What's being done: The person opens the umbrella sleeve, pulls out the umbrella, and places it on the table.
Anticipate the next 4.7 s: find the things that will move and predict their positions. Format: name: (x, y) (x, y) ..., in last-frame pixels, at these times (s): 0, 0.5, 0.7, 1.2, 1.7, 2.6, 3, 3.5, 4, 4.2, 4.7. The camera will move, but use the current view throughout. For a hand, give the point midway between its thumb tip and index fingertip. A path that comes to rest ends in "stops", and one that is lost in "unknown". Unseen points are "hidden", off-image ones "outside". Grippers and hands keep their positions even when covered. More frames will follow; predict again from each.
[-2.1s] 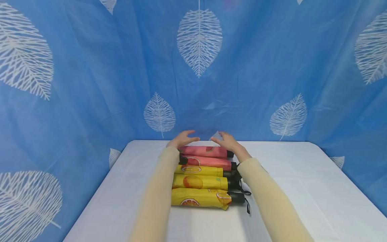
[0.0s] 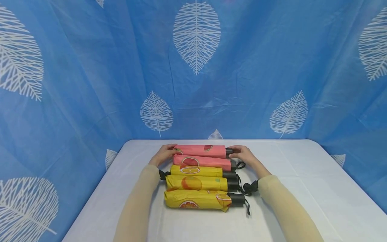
pink watermelon-print umbrella sleeve: (200, 151) (200, 134) (200, 132) (198, 133) (197, 132) (194, 134) (191, 135) (189, 135) (186, 137) (185, 137) (181, 142)
black folded umbrella with pink tip: (229, 153) (231, 136) (233, 132) (232, 135) (232, 134) (233, 134) (234, 135) (235, 135) (239, 137) (241, 138) (243, 142)
left hand: (179, 148) (176, 132) (176, 130) (173, 128) (172, 126) (173, 129) (168, 131) (165, 132) (163, 133) (162, 134) (159, 137)
right hand: (230, 152) (231, 135) (232, 130) (231, 133) (231, 132) (239, 134) (243, 135) (248, 135) (259, 137) (264, 138) (272, 142)

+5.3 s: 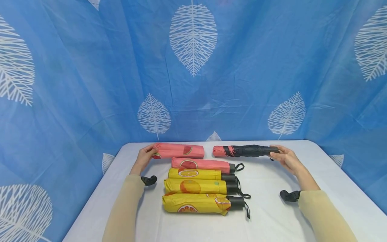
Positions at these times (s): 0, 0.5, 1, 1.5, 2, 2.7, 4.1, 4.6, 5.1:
black folded umbrella with pink tip: (245, 151) (247, 154) (246, 154) (246, 154) (245, 153) (269, 157) stops
pink grapefruit-print umbrella sleeve: (200, 165) (200, 165) (200, 165) (200, 165) (200, 165) (201, 165) (199, 150) stops
black folded umbrella with yellow tip: (232, 168) (232, 168) (232, 168) (232, 168) (232, 168) (232, 168) (233, 151) (236, 150) (237, 150)
left hand: (158, 146) (157, 147) (172, 151) (180, 161) (181, 162) (180, 161) (174, 145) (176, 144) (178, 147)
right hand: (272, 149) (271, 157) (270, 157) (271, 158) (269, 155) (235, 166) (233, 148) (234, 147) (237, 146)

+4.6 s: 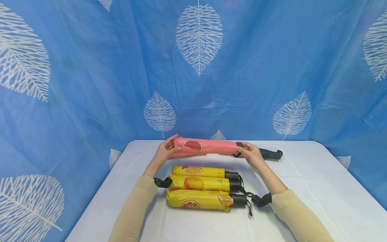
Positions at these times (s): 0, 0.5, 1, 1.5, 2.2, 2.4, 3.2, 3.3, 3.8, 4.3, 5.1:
pink grapefruit-print umbrella sleeve: (204, 147) (203, 149) (200, 148) (195, 148) (188, 149) (187, 150) (180, 157) (180, 158) stops
black folded umbrella with yellow tip: (239, 149) (240, 148) (241, 148) (240, 148) (241, 149) (242, 151) (248, 154) (249, 155) (249, 159) stops
left hand: (180, 141) (182, 144) (178, 142) (172, 143) (165, 145) (163, 146) (160, 152) (160, 153) (156, 152) (168, 154) (181, 168)
right hand: (238, 146) (241, 144) (246, 144) (250, 145) (262, 147) (266, 148) (281, 153) (281, 154) (280, 157) (281, 158) (283, 156)

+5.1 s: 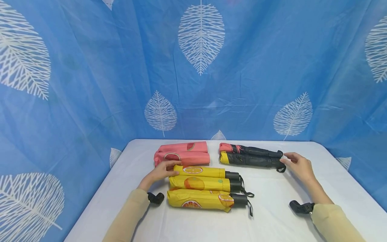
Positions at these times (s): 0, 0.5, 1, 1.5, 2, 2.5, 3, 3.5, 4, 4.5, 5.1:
yellow lemon-print umbrella sleeve: (200, 171) (200, 171) (200, 171) (199, 171) (198, 160) (198, 156) (202, 154) (200, 156) (198, 156) (194, 155) (190, 157)
black folded umbrella with yellow tip: (232, 175) (232, 175) (232, 175) (232, 175) (232, 161) (233, 158) (237, 153) stops
left hand: (181, 168) (182, 169) (181, 169) (181, 168) (179, 157) (178, 151) (180, 148) (183, 152) (179, 151) (175, 149) (171, 153)
right hand: (284, 157) (251, 159) (239, 172) (237, 175) (238, 158) (236, 154) (239, 148) (239, 150) (243, 149) (249, 150) (253, 151)

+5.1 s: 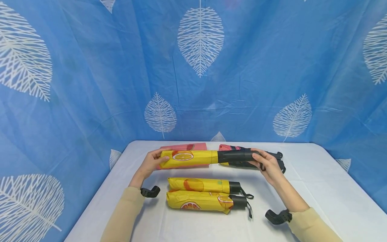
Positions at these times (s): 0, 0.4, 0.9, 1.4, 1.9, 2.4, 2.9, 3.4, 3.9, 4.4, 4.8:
yellow lemon-print umbrella sleeve: (189, 159) (190, 159) (186, 160) (182, 160) (179, 170) (182, 171) (184, 175) stops
black folded umbrella with yellow tip: (237, 156) (241, 158) (242, 159) (243, 160) (248, 164) (252, 168) (253, 170) (253, 171) (254, 171) (279, 175) (279, 175)
left hand: (171, 155) (170, 155) (166, 156) (162, 158) (161, 163) (163, 162) (162, 158) (173, 174) (179, 181) (179, 183) (181, 184)
right hand: (253, 152) (258, 154) (266, 156) (272, 157) (279, 161) (282, 164) (282, 168) (283, 172) (283, 168) (246, 181) (238, 188)

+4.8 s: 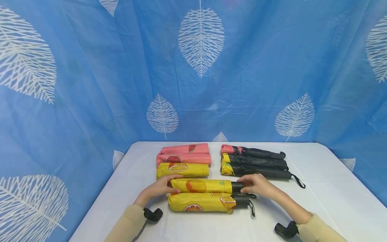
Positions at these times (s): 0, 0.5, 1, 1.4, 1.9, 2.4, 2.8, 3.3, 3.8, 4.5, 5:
yellow mango-print umbrella sleeve: (201, 186) (201, 184) (203, 168) (205, 165) (206, 167) (206, 166) (201, 166) (193, 167) (189, 169) (184, 176) (184, 180)
black folded umbrella with yellow tip: (238, 188) (238, 186) (244, 167) (245, 165) (248, 166) (249, 165) (248, 165) (249, 167) (251, 169) (259, 177) (259, 181)
left hand: (183, 184) (185, 183) (184, 166) (184, 160) (185, 162) (183, 162) (178, 165) (171, 164) (165, 164) (162, 170) (162, 173)
right hand: (240, 188) (239, 186) (241, 165) (243, 164) (245, 164) (246, 163) (251, 163) (262, 163) (273, 166) (291, 175) (291, 179)

